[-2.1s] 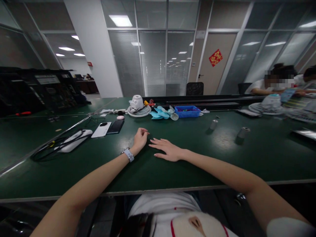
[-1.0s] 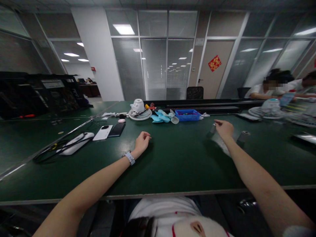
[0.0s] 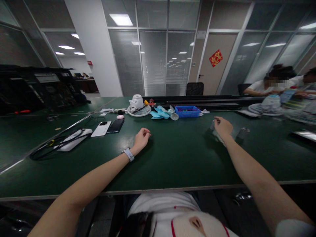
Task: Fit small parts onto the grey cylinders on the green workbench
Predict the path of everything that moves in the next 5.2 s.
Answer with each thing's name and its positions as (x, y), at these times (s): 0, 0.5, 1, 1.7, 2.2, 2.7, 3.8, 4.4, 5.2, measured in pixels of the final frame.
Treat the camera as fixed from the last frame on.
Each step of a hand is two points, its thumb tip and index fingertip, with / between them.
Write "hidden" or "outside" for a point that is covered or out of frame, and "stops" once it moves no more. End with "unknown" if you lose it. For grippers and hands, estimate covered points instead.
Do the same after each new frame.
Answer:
grey metal cylinder: (213, 125) (215, 124) (198, 123) (162, 142) (168, 134) (215, 123) stops
small dark part: hidden hidden hidden hidden (155, 140) (152, 140) (157, 142) (212, 117) hidden
left hand: (148, 134)/(149, 132) (148, 134)/(149, 133) (149, 134)/(149, 132) (163, 139)/(161, 135) (155, 139)/(150, 136) (150, 132)/(146, 131) (145, 132)/(143, 131) (145, 132)/(148, 131) (146, 132)/(149, 131)
right hand: (215, 120)/(215, 118) (209, 124)/(216, 123) (193, 122)/(197, 121) (159, 148)/(160, 141) (165, 137)/(168, 132) (210, 123)/(218, 123) (162, 143)/(154, 143) (216, 120)/(212, 117) (214, 121)/(212, 119)

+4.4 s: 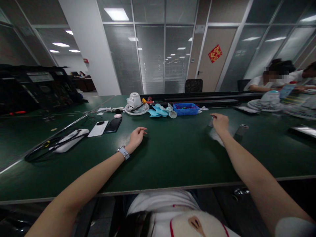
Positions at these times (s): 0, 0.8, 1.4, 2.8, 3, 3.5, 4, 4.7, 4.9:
grey metal cylinder: (211, 122) (211, 122) (211, 122) (160, 139) (159, 142) (158, 142) (195, 117) (214, 122) (214, 122)
small dark part: (211, 115) hidden hidden (160, 135) (160, 138) (157, 132) (155, 135) (153, 140) (153, 140)
left hand: (143, 131)/(146, 129) (144, 131)/(147, 130) (144, 131)/(147, 130) (157, 135)/(158, 130) (159, 138)/(160, 132) (153, 130)/(151, 130) (152, 133)/(152, 130) (139, 130)/(142, 134) (139, 131)/(142, 135)
right hand: (215, 118)/(211, 115) (213, 119)/(211, 116) (212, 118)/(213, 117) (158, 145)/(157, 137) (156, 148)/(156, 142) (157, 148)/(155, 140) (191, 120)/(193, 116) (178, 126)/(179, 116) (157, 148)/(151, 137)

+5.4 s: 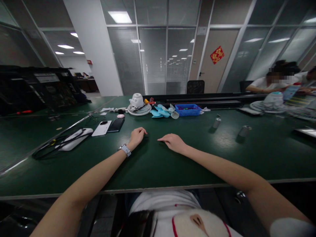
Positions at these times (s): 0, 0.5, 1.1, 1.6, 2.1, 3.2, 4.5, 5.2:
grey metal cylinder: (217, 122) (217, 122) (217, 122) (217, 122) (217, 122) (220, 121) (163, 139) (162, 139)
small dark part: (158, 140) (210, 112) (217, 115) (216, 117) hidden hidden hidden (158, 135)
left hand: (143, 131)/(146, 134) (143, 132)/(146, 134) (143, 132)/(146, 135) (143, 132)/(147, 134) (144, 132)/(147, 135) (144, 132)/(147, 135) (165, 137)/(164, 133) (158, 134)/(152, 133)
right hand: (164, 141)/(157, 141) (213, 115)/(209, 113) (221, 117)/(217, 115) (220, 118)/(215, 116) (216, 120)/(213, 119) (213, 121)/(219, 118) (161, 143)/(161, 139) (160, 145)/(159, 138)

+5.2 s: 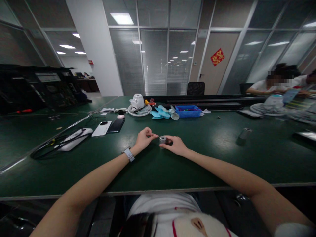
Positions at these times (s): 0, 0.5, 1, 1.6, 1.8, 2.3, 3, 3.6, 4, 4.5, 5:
grey metal cylinder: (162, 140) (213, 121) (220, 126) stops
small dark part: (158, 136) (156, 141) (156, 141) (157, 143) (163, 138) (216, 116) (217, 118) hidden hidden hidden hidden
left hand: (158, 135)/(152, 134) (157, 134)/(153, 134) (150, 129)/(147, 129) (149, 129)/(149, 130) (149, 129)/(150, 130) (150, 130)/(151, 131) stops
right hand: (160, 147)/(160, 140) (208, 120)/(211, 121) (201, 121)/(207, 115) (164, 144)/(157, 144) (170, 139)/(163, 139) (221, 120)/(216, 116) (223, 122)/(217, 118) (220, 118)/(221, 119) (220, 119)/(220, 122) (223, 120)/(221, 121) (215, 123)/(219, 125)

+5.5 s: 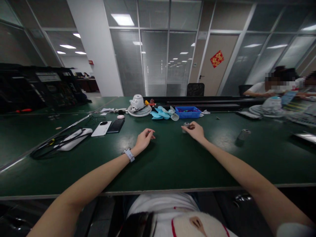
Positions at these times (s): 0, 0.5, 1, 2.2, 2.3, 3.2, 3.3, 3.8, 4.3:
grey metal cylinder: (186, 127) (163, 142) (161, 142) (216, 125) stops
small dark part: hidden hidden (157, 140) (156, 141) (156, 141) (158, 145) (158, 144) (211, 118) (215, 119)
left hand: (153, 132)/(154, 132) (164, 140)/(163, 134) (157, 139)/(156, 134) (143, 134)/(147, 139) stops
right hand: (183, 127)/(189, 128) (159, 147)/(164, 143) (158, 148)/(162, 144) (183, 126)/(183, 119) (166, 138)/(162, 133) (161, 144)/(157, 146) (162, 143)/(158, 145) (214, 120)/(211, 118) (218, 122)/(216, 119)

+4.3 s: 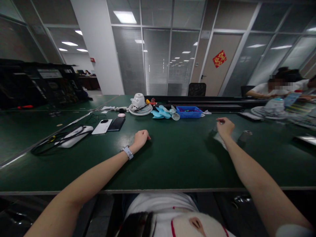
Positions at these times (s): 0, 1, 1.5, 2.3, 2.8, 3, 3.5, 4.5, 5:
grey metal cylinder: (216, 127) (216, 127) (216, 127) (219, 126) (186, 124) (164, 135) (161, 141) (219, 124) (219, 128)
small dark part: (216, 120) hidden hidden hidden hidden (164, 132) (161, 135) (156, 140) (156, 140)
left hand: (146, 133)/(148, 139) (146, 134)/(148, 139) (147, 133)/(149, 139) (146, 133)/(149, 139) (153, 131)/(156, 130) (162, 137)/(163, 130) (162, 137)/(164, 136) (148, 129)/(145, 128) (147, 130)/(145, 129)
right hand: (220, 123)/(217, 119) (218, 123)/(216, 121) (217, 124)/(218, 120) (213, 127)/(220, 125) (181, 126)/(184, 124) (160, 140)/(161, 134) (157, 146)/(159, 142) (212, 123)/(218, 124) (180, 128)/(180, 123)

